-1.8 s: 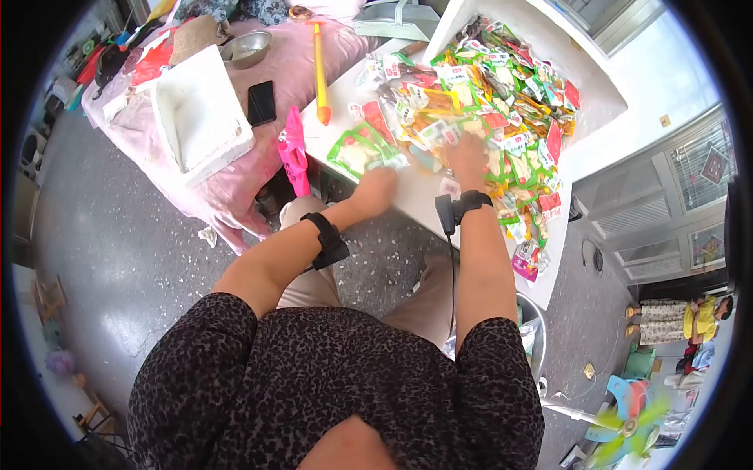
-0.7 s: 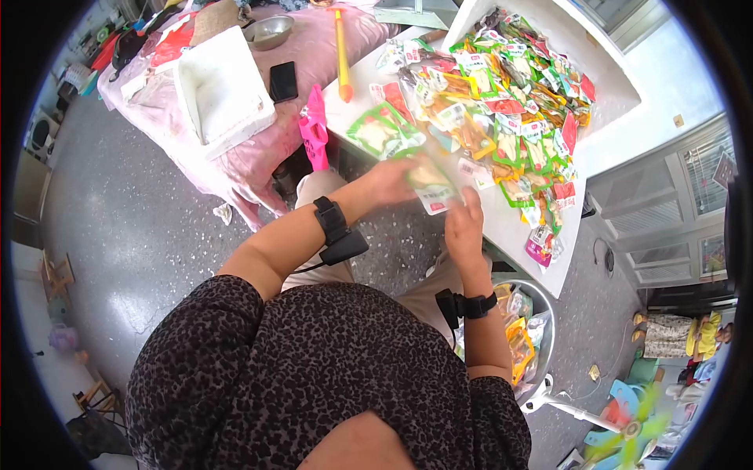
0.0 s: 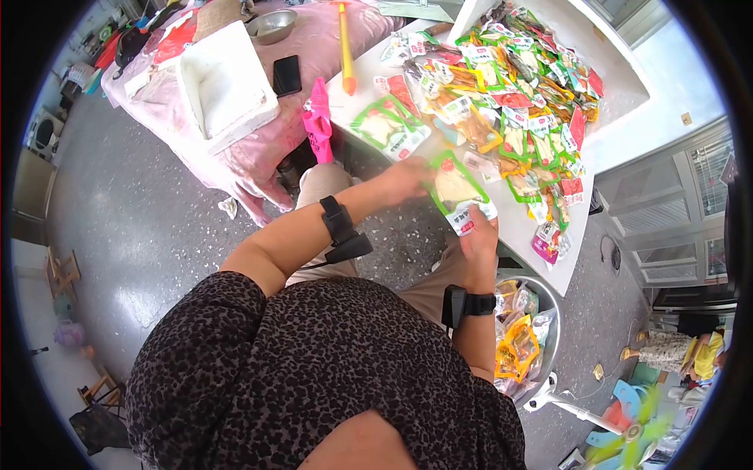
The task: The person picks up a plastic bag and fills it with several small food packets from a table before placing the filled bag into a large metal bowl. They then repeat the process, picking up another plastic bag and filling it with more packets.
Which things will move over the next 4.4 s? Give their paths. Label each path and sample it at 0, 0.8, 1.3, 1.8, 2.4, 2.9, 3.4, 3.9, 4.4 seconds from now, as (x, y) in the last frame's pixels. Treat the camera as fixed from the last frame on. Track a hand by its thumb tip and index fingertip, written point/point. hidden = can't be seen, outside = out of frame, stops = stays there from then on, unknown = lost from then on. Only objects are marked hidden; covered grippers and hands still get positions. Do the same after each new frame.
clear zip bag of green packets: (391, 129) (391, 127) (389, 127) (386, 124) (381, 123) (390, 119) (405, 169) (409, 225) (493, 287)
green snack packet: (459, 193) (457, 170) (415, 138) (392, 125) (379, 120) hidden hidden hidden hidden
left hand: (433, 172)/(432, 171) (418, 159)/(413, 154) (421, 166)/(417, 161) (412, 160)/(413, 155) (396, 180)/(406, 159) (394, 143)/(404, 132) (409, 124)/(424, 127) (429, 212)/(436, 215) (415, 212)/(418, 213)
right hand: (472, 206)/(476, 193) (466, 179)/(471, 166) (431, 151)/(431, 139) (419, 145)/(416, 134) (411, 138)/(406, 136) (460, 153)/(461, 151) (464, 166)/(469, 143) (452, 251)/(455, 238) (528, 315)/(527, 310)

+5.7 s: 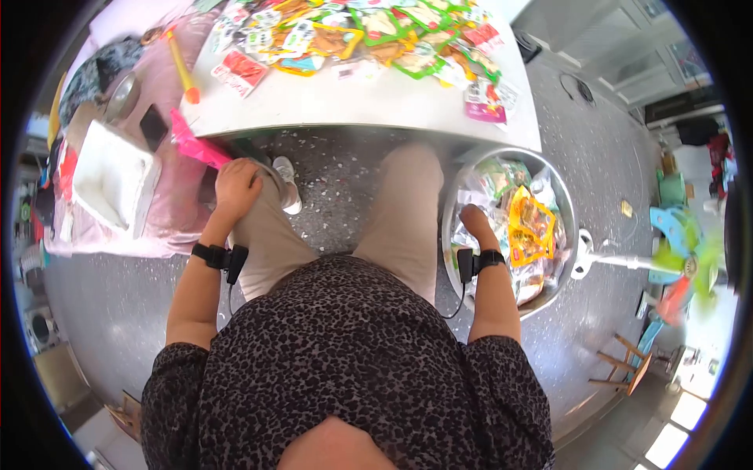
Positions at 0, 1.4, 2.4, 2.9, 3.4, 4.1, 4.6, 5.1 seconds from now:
clear zip bag: hidden (130, 180) (270, 178) (269, 159) (271, 177) (284, 180) (258, 160) (235, 94)
left hand: (258, 178)/(257, 170) (117, 188)/(120, 190) (254, 146)/(253, 136) (280, 182)/(281, 164) (277, 179)/(282, 181) (270, 174)/(269, 177) (228, 173)/(221, 163) (247, 123)/(247, 120)
right hand: (459, 215)/(462, 214) (395, 167)/(395, 159) (273, 150)/(270, 151) (286, 163)/(283, 165) (288, 167)/(286, 164) (296, 159)/(290, 165) (288, 134)/(280, 133) (292, 89)/(291, 93)

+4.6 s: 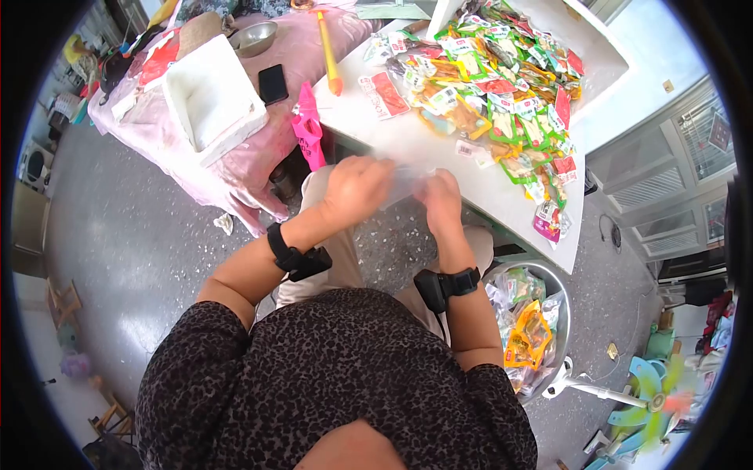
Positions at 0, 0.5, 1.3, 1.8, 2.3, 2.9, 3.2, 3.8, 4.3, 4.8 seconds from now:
clear zip bag: (404, 182) (389, 115) (378, 125) (365, 146) (361, 145) (374, 147) (372, 144) (376, 142) stops
yellow snack packet: (460, 113) (460, 113) (455, 110) (464, 155) (450, 161) (436, 160) (431, 150) (393, 140) (388, 134) (388, 134)
left hand: (385, 177)/(389, 167) (386, 144)/(387, 141) (396, 150)/(394, 151) (411, 157)/(408, 156) (415, 149)/(409, 149) (430, 166)/(436, 154) (434, 161)/(443, 145) (421, 162)/(419, 161) stops
right hand: (428, 176)/(421, 172) (433, 141)/(429, 143) (445, 120)/(452, 115) (470, 156)/(478, 143) (455, 168)/(466, 155) (448, 171)/(446, 167) (443, 162)/(442, 155) (422, 161)/(416, 161) (475, 152)/(478, 151) (476, 151)/(481, 147)

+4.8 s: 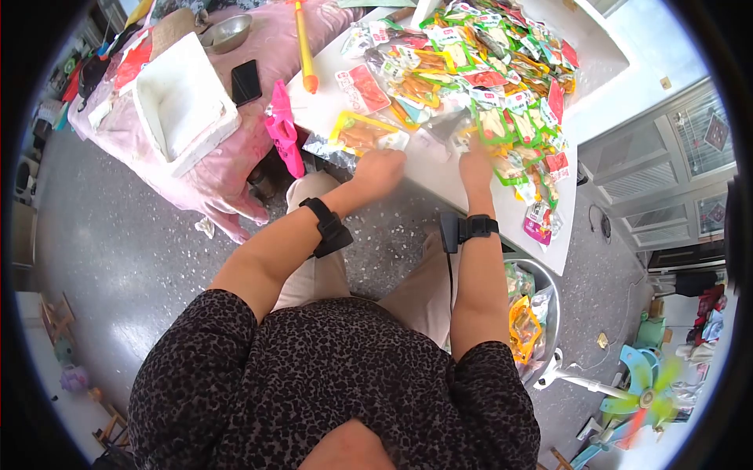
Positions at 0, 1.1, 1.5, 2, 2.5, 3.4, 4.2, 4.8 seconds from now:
clear zip bag: (356, 140) (357, 143) (350, 140) (355, 143) (364, 150) (393, 132) (382, 130) (391, 134)
yellow snack packet: (476, 143) (462, 183) (462, 173) (442, 185) (386, 161) (393, 128) hidden hidden
yellow snack packet: hidden (416, 91) (416, 91) (416, 91) (416, 91) (416, 91) (414, 80) (456, 133)
left hand: (399, 165)/(400, 161) (399, 166)/(400, 160) (397, 165)/(394, 163) (402, 160)/(396, 159) (413, 171)/(408, 169) (421, 158)/(417, 157) (407, 181)/(406, 178) (411, 178)/(407, 177)
right hand: (463, 151)/(469, 146) (468, 224)/(487, 215) (458, 199)/(465, 184) (466, 195)/(462, 184) (412, 170)/(407, 162) (418, 153)/(410, 152) (393, 83)/(398, 77) (478, 149)/(480, 139)

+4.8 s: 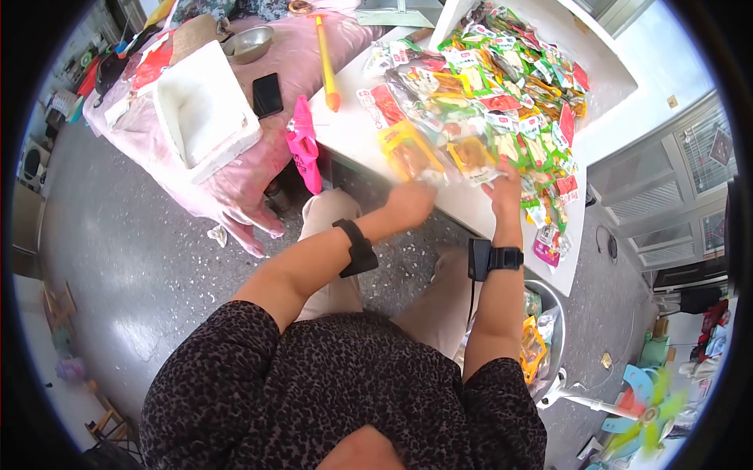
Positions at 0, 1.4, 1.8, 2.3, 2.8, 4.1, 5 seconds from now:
clear zip bag: (411, 156) (421, 164) (419, 163) (418, 163) (416, 157) (427, 172) (449, 186)
yellow snack packet: (473, 157) (464, 230) (449, 194) (419, 164) (414, 154) hidden hidden
left hand: (429, 200)/(425, 199) (448, 197)/(442, 195) (449, 199)/(447, 193) (443, 204)/(440, 199) (439, 200)/(443, 189) (432, 133)/(439, 138) (445, 137)/(452, 138)
right hand: (493, 174)/(495, 163) (482, 236)/(481, 223) (465, 204)/(465, 187) (445, 189)/(441, 175) (438, 185)/(436, 172) (484, 161)/(485, 146) (471, 189)/(471, 178)

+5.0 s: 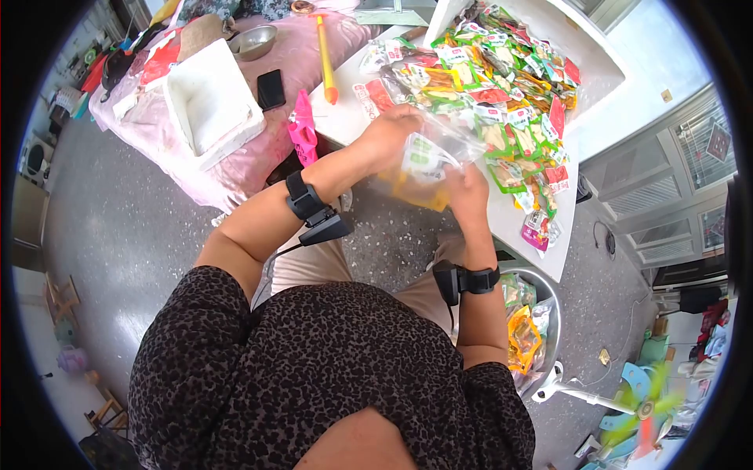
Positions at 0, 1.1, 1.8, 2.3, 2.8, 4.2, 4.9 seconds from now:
clear zip bag: (429, 164) (444, 168) (464, 173) (465, 173) (439, 157) (398, 208) (422, 216)
left hand: (424, 121)/(431, 122) (415, 140)/(427, 130) (404, 152)/(414, 133) (423, 174)/(441, 154) (399, 156)/(410, 149) (376, 190)/(387, 194) (391, 192)/(401, 193)
right hand: (450, 167)/(451, 158) (480, 169)/(477, 177) (499, 172)/(499, 175) (513, 175)/(509, 178) (501, 168)/(498, 170) (466, 195)/(464, 187) (469, 220)/(467, 221)

